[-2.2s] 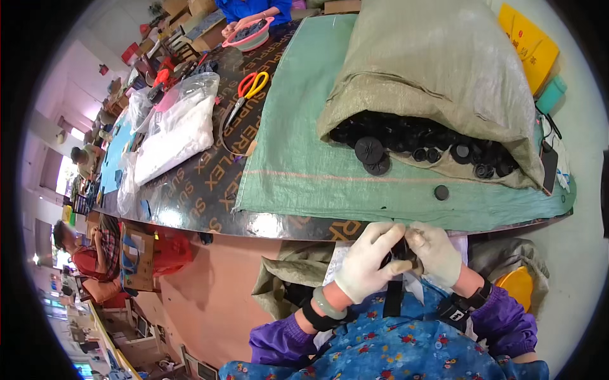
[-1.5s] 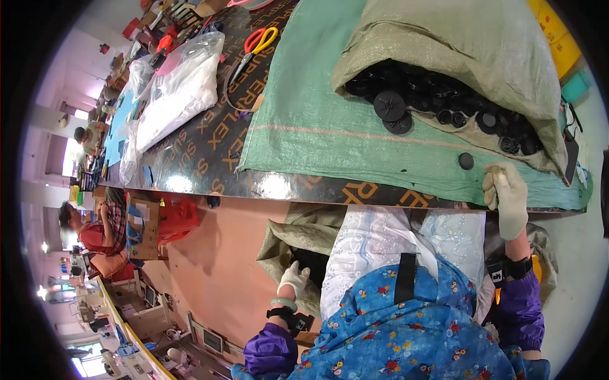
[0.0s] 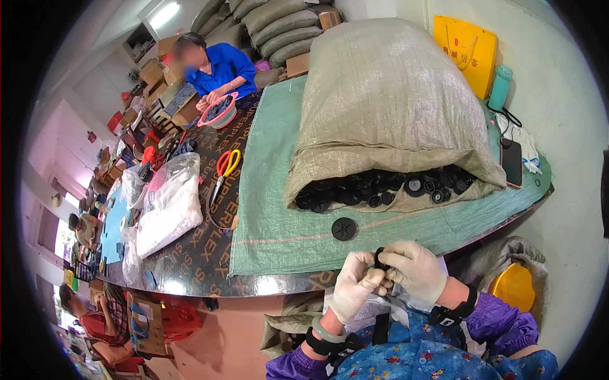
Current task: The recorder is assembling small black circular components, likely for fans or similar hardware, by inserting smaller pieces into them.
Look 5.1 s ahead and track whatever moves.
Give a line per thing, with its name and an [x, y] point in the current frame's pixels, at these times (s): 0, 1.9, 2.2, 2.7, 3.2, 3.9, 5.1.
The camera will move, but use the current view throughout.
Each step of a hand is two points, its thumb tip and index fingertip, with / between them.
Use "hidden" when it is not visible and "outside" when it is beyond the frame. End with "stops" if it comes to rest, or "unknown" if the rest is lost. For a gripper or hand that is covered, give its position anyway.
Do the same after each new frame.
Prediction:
black round plastic disc: [382, 259] [386, 264] [388, 266] [395, 268] [394, 268] [351, 236] [376, 252]
left hand: [380, 271]/[378, 255] [400, 279]/[382, 248] [403, 279]/[383, 245] [405, 276]/[389, 246] [407, 279]/[388, 248] [355, 243]/[350, 221] [390, 255]/[381, 234]
right hand: [387, 274]/[381, 260] [394, 265]/[391, 254] [396, 265]/[392, 255] [399, 261]/[398, 259] [396, 259]/[395, 262] [413, 210]/[409, 193] [390, 253]/[388, 239]

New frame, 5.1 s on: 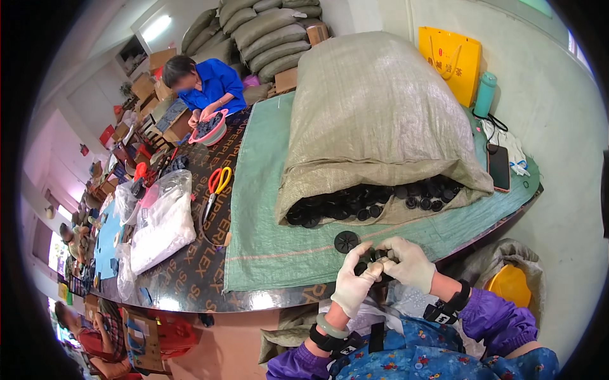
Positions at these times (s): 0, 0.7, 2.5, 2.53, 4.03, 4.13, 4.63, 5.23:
left hand: [381, 265]/[371, 246] [379, 274]/[374, 254] [394, 281]/[370, 249] [391, 280]/[371, 251] [381, 279]/[375, 257] [377, 275]/[377, 259] [382, 281]/[376, 269] [381, 275]/[371, 263]
right hand: [381, 263]/[379, 250] [382, 273]/[378, 257] [384, 269]/[381, 258] [384, 271]/[381, 258] [383, 276]/[385, 259] [382, 273]/[385, 252] [382, 276]/[386, 268] [381, 276]/[383, 262]

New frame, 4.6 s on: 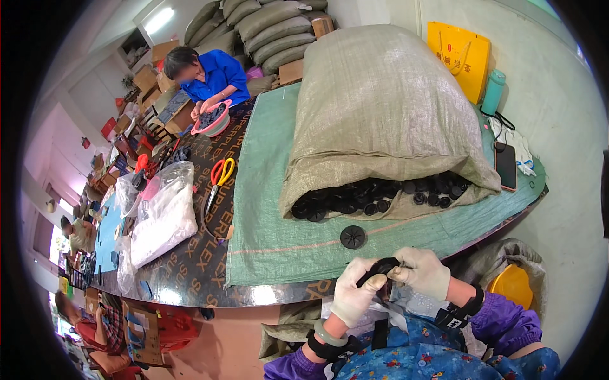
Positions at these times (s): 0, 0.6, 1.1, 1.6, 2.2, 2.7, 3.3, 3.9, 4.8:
black round plastic disc: [379, 270] [381, 266] [382, 274] [380, 270] [376, 273] [347, 260] hidden hidden hidden
black ribbed plastic disc: [353, 237] [353, 237] [353, 237] [353, 237] [353, 237] [353, 237] [345, 232] [366, 270] [390, 289]
left hand: [388, 278]/[382, 266] [387, 272]/[377, 260] [392, 281]/[384, 271] [390, 280]/[383, 263] [388, 286]/[381, 259] [345, 247]/[349, 241] [357, 246]/[354, 230] [360, 273]/[359, 274] [404, 298]/[387, 269]
right hand: [388, 273]/[392, 265] [387, 273]/[389, 258] [391, 275]/[394, 269] [392, 271]/[394, 271] [388, 282]/[384, 261] [388, 222]/[387, 211] [384, 223]/[387, 217] [379, 278]/[375, 261] [396, 281]/[390, 281]

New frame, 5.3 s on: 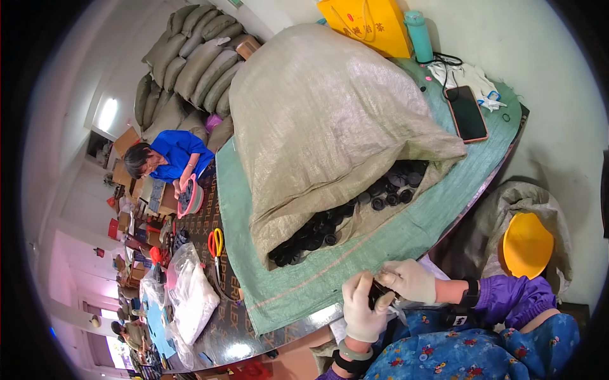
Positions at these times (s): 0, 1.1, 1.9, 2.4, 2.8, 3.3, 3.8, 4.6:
black ribbed plastic disc: [379, 292] [323, 289] [320, 371] hidden hidden hidden hidden hidden
black round plastic disc: hidden hidden hidden hidden hidden hidden [335, 258] [339, 270]
left hand: [394, 294]/[366, 272] [337, 286]/[317, 277] [310, 368]/[310, 359] [299, 355]/[297, 349] [320, 249]/[315, 240] [349, 232]/[334, 214] [337, 268]/[325, 252] [346, 282]/[344, 279]
right hand: [376, 279]/[381, 280] [392, 240]/[395, 235] [392, 220]/[393, 215] [387, 221]/[387, 215] [397, 195]/[390, 185] [389, 231]/[379, 219] [398, 240]/[396, 233] [355, 287]/[346, 273]

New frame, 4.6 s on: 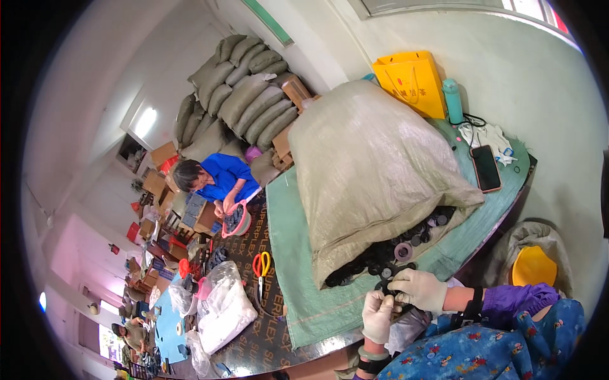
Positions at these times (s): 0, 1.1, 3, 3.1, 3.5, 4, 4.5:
black round plastic disc: [385, 287] [398, 297] [402, 300] [401, 301] [399, 304] hidden hidden
left hand: [390, 297]/[387, 295] [408, 300]/[392, 282] [412, 304]/[394, 284] [411, 304]/[396, 284] [406, 306]/[400, 292] [383, 296]/[378, 288] [382, 300]/[376, 293]
right hand: [397, 300]/[390, 289] [401, 288]/[401, 288] [404, 294]/[401, 290] [404, 294]/[401, 289] [402, 300]/[403, 294] [428, 256]/[426, 249] [416, 276]/[414, 269]

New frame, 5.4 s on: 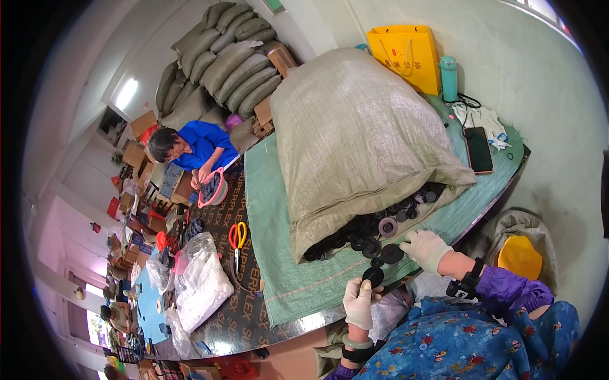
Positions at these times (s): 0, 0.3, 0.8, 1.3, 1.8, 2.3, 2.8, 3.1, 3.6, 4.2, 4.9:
black ribbed plastic disc: [373, 276] [378, 275] [383, 282] [385, 282] [388, 281] [382, 282] hidden hidden hidden hidden hidden
black round plastic disc: [391, 254] [391, 254] [391, 254] [391, 254] [391, 254] [391, 254] [394, 252] [388, 262] [376, 285] [363, 299] [362, 307]
left hand: [367, 282]/[368, 280] [372, 281]/[376, 277] [396, 286]/[375, 267] [395, 282]/[379, 265] [399, 282]/[387, 264] [385, 280]/[382, 265] [400, 264]/[396, 251] [394, 262]/[389, 255] [390, 273]/[389, 274] [384, 289]/[366, 273] [376, 291]/[366, 275]
right hand: [413, 254]/[410, 249] [393, 278]/[388, 267] [391, 280]/[383, 270] [394, 280]/[386, 270] [395, 278]/[393, 269] [404, 253]/[408, 249] [411, 244]/[413, 238] [418, 246]/[418, 240] [396, 275]/[395, 263] [378, 281]/[379, 273] [381, 286]/[381, 275]

